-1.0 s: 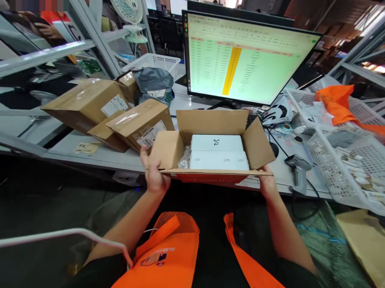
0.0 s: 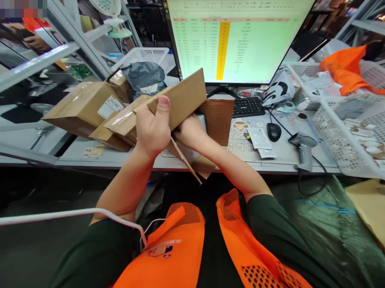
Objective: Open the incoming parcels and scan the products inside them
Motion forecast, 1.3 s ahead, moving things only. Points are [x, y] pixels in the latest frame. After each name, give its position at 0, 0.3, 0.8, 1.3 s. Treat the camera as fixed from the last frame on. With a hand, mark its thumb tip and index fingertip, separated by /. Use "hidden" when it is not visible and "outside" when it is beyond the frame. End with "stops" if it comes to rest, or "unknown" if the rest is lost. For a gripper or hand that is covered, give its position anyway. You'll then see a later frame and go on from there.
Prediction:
open cardboard carton with red side: [180, 128] [178, 124] [182, 127] [145, 124]
pale blue product box: [188, 151] [188, 148] [172, 146] [159, 144]
crumpled bubble wrap: [189, 134] [190, 129] [197, 138] [237, 135]
left hand: [171, 97]/[171, 114] [161, 91]/[167, 108] [168, 104]/[170, 115] [75, 103]/[98, 107]
right hand: [169, 127]/[168, 124] [200, 135]/[194, 132] [200, 155]/[197, 146] [231, 146]/[233, 137]

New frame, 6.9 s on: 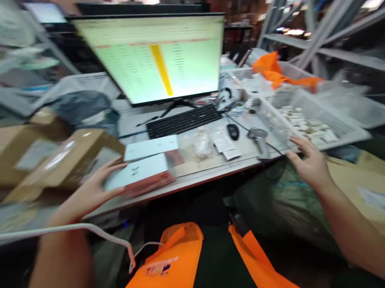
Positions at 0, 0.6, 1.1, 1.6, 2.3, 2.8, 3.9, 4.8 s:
pale blue product box: [141, 176] [138, 200] [151, 200] [143, 193] [160, 188] stops
pale blue product box: [153, 150] [153, 150] [153, 150] [153, 150] [154, 149] [148, 156] [134, 181] [125, 183]
bunch of white sachets: [225, 144] [225, 144] [225, 144] [225, 144] [225, 144] [225, 144] [225, 144] [231, 149]
grey barcode scanner: [259, 139] [260, 139] [238, 150] [224, 163] [174, 141] hidden [258, 141] [255, 131]
left hand: [124, 190]/[123, 168] [133, 214]/[120, 193] [131, 227]/[136, 226] [125, 210]/[126, 208] [118, 139]/[136, 144] [114, 178]/[99, 144] [101, 196]/[76, 175] [234, 157]/[229, 145]
right hand: [289, 150]/[291, 138] [257, 145]/[266, 141] [234, 165]/[235, 164] [221, 179]/[215, 168] [171, 158]/[173, 149] unknown

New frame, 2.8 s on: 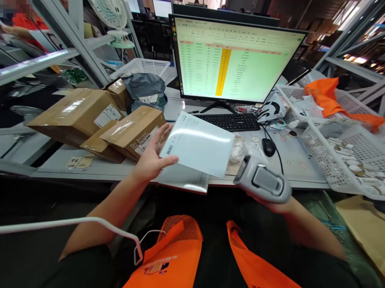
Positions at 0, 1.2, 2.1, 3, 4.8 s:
pale blue product box: [199, 144] [172, 161] [162, 160] stops
crumpled bubble wrap: [238, 149] [238, 149] [238, 149] [238, 149] [225, 141]
bunch of white sachets: [255, 149] [255, 149] [264, 163] [263, 163] [253, 147]
grey barcode scanner: hidden [303, 165] [302, 155] [274, 136] [302, 156]
left hand: [181, 154]/[172, 122] [159, 165]/[149, 142] [267, 172]/[263, 158] [267, 172]/[260, 154] [231, 142]/[231, 133]

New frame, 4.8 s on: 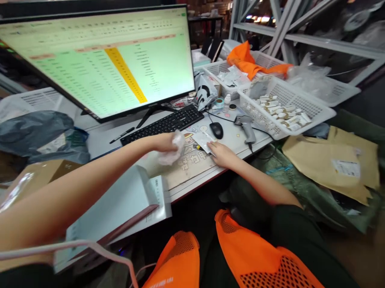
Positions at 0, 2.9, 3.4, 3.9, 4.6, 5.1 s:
crumpled bubble wrap: [172, 150] [174, 166] stops
right hand: [212, 157]/[206, 144] [157, 227]/[150, 228] [217, 131]/[218, 127] [212, 133]/[212, 125] [215, 133]/[214, 126] [215, 132]/[216, 122]

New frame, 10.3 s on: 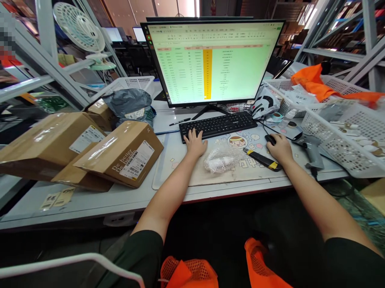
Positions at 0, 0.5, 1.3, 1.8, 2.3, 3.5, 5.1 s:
crumpled bubble wrap: [221, 162] [220, 168] [222, 146] [281, 150] outside hidden hidden
grey barcode scanner: [312, 150] [312, 150] [312, 150] [312, 150] [312, 150] [321, 142] [317, 152]
sealed brown parcel with printed slogan: [122, 154] [122, 154] [122, 154] [122, 154] [122, 154] [153, 159] [153, 183]
left hand: [206, 140]/[201, 131] [229, 156]/[226, 144] [226, 138]/[223, 136] [231, 147]/[231, 147] [234, 151]/[236, 153] [141, 142]/[128, 125] [113, 166]/[125, 156]
right hand: [268, 142]/[269, 135] [268, 142]/[268, 136] [235, 158]/[238, 141] [276, 156]/[277, 162] outside [310, 154]/[312, 153] [244, 133]/[242, 128]

